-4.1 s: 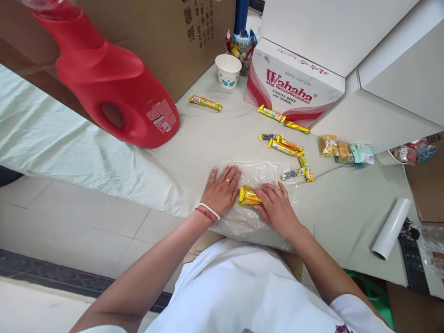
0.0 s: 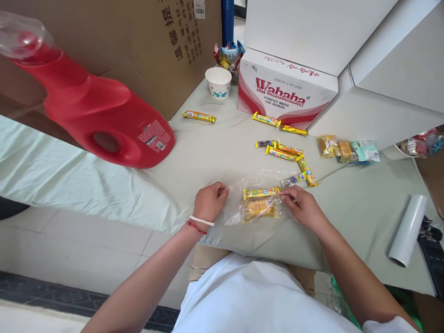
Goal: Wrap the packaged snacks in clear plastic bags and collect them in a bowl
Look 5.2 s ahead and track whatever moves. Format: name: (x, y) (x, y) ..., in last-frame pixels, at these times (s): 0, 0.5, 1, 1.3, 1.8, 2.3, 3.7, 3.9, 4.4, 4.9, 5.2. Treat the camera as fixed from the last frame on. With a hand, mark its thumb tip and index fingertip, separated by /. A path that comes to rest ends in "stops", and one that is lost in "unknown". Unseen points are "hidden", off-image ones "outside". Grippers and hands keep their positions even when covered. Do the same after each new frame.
clear plastic wrapping sheet: (255, 199) (262, 198) (261, 197) (263, 198) (263, 198) (265, 198) (259, 190) (258, 190) (260, 190) (258, 191) (256, 193)
yellow candy stick: (261, 192) (260, 191) (260, 191) (256, 193) (262, 187) (254, 187) (260, 213) (259, 212) (262, 211) (263, 209) (258, 206)
left hand: (226, 190)/(226, 191) (240, 224)/(241, 198) (226, 204)/(227, 203) (236, 205)/(250, 195) (245, 204)/(244, 202) (241, 214)/(251, 217) (245, 202)/(249, 203) (246, 202)/(250, 203) (245, 203)/(249, 204) (244, 201)/(244, 202) (235, 213)/(241, 206)
right hand: (283, 196)/(278, 195) (284, 195)/(281, 197) (275, 184)/(267, 185) (265, 193)/(260, 188) (271, 195)/(272, 189) (262, 193)/(259, 189) (268, 220)/(266, 215) (269, 219)/(272, 218) (279, 218)/(283, 217) (278, 209)/(285, 210) (269, 205)/(279, 204)

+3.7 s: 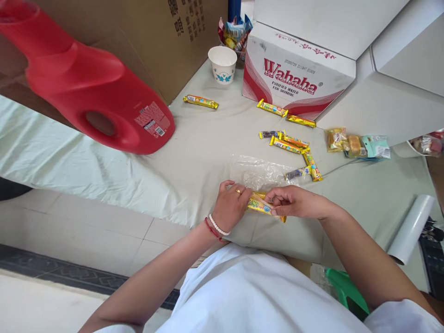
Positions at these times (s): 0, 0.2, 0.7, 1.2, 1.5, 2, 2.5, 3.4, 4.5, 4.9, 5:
clear plastic wrapping sheet: (261, 182) (260, 183) (262, 183) (260, 184) (258, 186) (259, 186) (260, 184) (267, 185) (260, 185) (255, 191) (254, 191)
yellow candy stick: (261, 205) (260, 205) (263, 204) (265, 202) (259, 199) (271, 199) (272, 199) (272, 197) (258, 197) (258, 201) (257, 201)
left hand: (245, 194)/(250, 195) (247, 194)/(251, 195) (246, 195)/(250, 196) (245, 193)/(245, 193) (236, 205)/(243, 198) (260, 204)/(269, 198) (259, 203)/(268, 200) (257, 202)/(265, 201) (250, 199)/(254, 187) (234, 188)/(238, 187) (240, 197)/(245, 187)
right hand: (269, 213)/(267, 209) (270, 213)/(273, 212) (280, 211)/(285, 211) (280, 203)/(287, 204) (271, 198)/(281, 197) (278, 203)/(283, 201) (280, 207)/(284, 202) (294, 188)/(293, 191) (267, 200)/(258, 193) (271, 201)/(261, 199) (271, 200)/(260, 199)

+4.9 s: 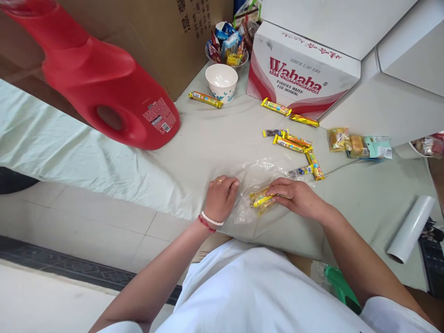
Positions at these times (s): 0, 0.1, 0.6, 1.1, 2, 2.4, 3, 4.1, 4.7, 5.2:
clear plastic wrapping sheet: (258, 188) (257, 188) (254, 188) (258, 186) (261, 191) (265, 199) (265, 200) (284, 197) (280, 197) (259, 190)
yellow cake packet: (264, 203) (263, 203) (263, 204) (276, 204) (262, 200) (260, 203) (260, 204) (278, 198) (278, 200) (261, 196)
yellow candy stick: (262, 198) (261, 198) (260, 197) (275, 197) (260, 193) (261, 196) (260, 197) (279, 193) (279, 195) hidden
left hand: (238, 184)/(241, 184) (245, 193)/(248, 184) (231, 184)/(229, 185) (264, 204)/(274, 196) (260, 204)/(265, 206) (243, 192)/(233, 171) (246, 194)/(238, 192) (269, 197)/(267, 186) (268, 198)/(269, 187) (258, 190)/(261, 177)
right hand: (274, 198)/(264, 196) (274, 197)/(263, 195) (271, 197)/(261, 195) (273, 190)/(269, 191) (274, 205)/(258, 201) (268, 206)/(258, 206) (266, 204)/(255, 205) (306, 214)/(299, 218) (297, 198)/(295, 200) (265, 183)/(263, 187)

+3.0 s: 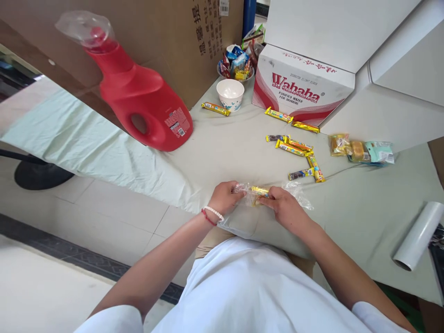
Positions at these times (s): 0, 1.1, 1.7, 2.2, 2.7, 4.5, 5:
clear plastic wrapping sheet: (265, 194) (280, 193) (277, 193) (261, 186) (263, 189) (360, 164) (368, 165)
yellow cake packet: (260, 198) (275, 195) (275, 196) (262, 191) (263, 193) (359, 165) (365, 167)
yellow candy stick: (260, 191) (275, 189) (276, 190) hidden hidden (363, 161) (369, 163)
left hand: (248, 191)/(241, 190) (271, 195)/(269, 185) (269, 196)/(271, 186) (259, 187)/(263, 175) (261, 185)/(258, 182) (250, 180)/(245, 180) (238, 109)/(236, 94)
right hand: (267, 201)/(257, 202) (305, 210)/(298, 214) (296, 195)/(295, 198) (267, 181)/(265, 185) (271, 186)/(264, 188) (365, 166)/(360, 173) unknown

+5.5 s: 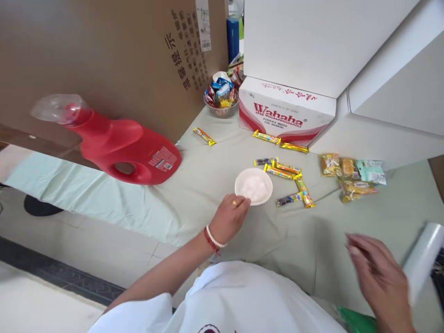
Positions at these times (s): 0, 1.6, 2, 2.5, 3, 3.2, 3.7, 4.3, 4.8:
yellow and orange candy stick: (204, 137) (204, 137) (204, 137) (204, 137) (204, 137) (204, 136) (275, 183) (279, 185) (279, 185)
white paper bowl with blue print: (253, 187) (270, 216) (278, 217) (421, 226) hidden hidden hidden hidden hidden
crumpled clear plastic bag: (254, 189) (324, 159) (321, 161) stops
clear plastic bowl: (222, 103) (222, 103) (222, 103) (222, 103) (222, 103) (222, 103) (222, 103) (222, 105) (239, 175)
bunch of assorted snack packets: (221, 93) (221, 93) (221, 93) (221, 93) (221, 93) (221, 93) (221, 93) (221, 97) (231, 168)
left hand: (245, 203)/(249, 201) (257, 234)/(266, 233) (265, 234)/(274, 237) (257, 221)/(268, 220) (215, 173)/(214, 169) (209, 131)/(199, 130) (274, 184)/(265, 168) (232, 120)/(227, 112) (229, 194)/(233, 192)

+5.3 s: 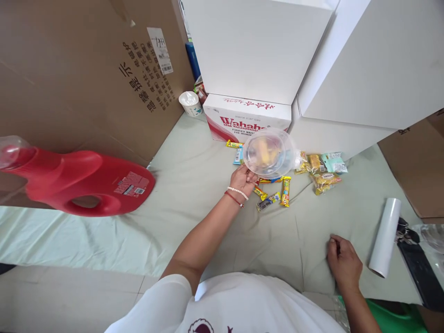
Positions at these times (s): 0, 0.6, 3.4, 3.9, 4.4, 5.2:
clear plastic bowl: (269, 154) (338, 219) (354, 171) stops
bunch of assorted snack packets: (264, 159) (255, 164) stops
white paper cup with blue print: (190, 104) (190, 104) (238, 219) (244, 216) (244, 215) (419, 176)
crumpled white plastic bag: (189, 99) (189, 99) hidden (301, 148) (298, 150) (298, 150)
left hand: (253, 159)/(247, 166) (285, 214)/(288, 210) (232, 239)/(244, 235) (237, 237)/(246, 235) (238, 235)/(245, 234) (234, 229)/(241, 226)
right hand: (332, 241)/(331, 237) (349, 252)/(342, 247) (241, 223)/(240, 219) (303, 150)/(308, 145) (304, 144)/(315, 143) (415, 183)/(418, 185)

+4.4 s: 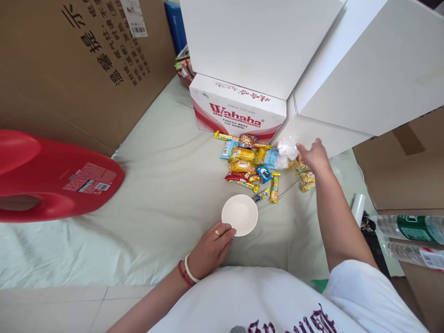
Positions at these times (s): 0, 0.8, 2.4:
white paper cup with blue print: (239, 215) (387, 179) hidden
left hand: (231, 235)/(239, 234) (226, 229)/(234, 226) (200, 82)/(199, 82)
right hand: (298, 142)/(306, 143) (385, 185)/(385, 186) unknown

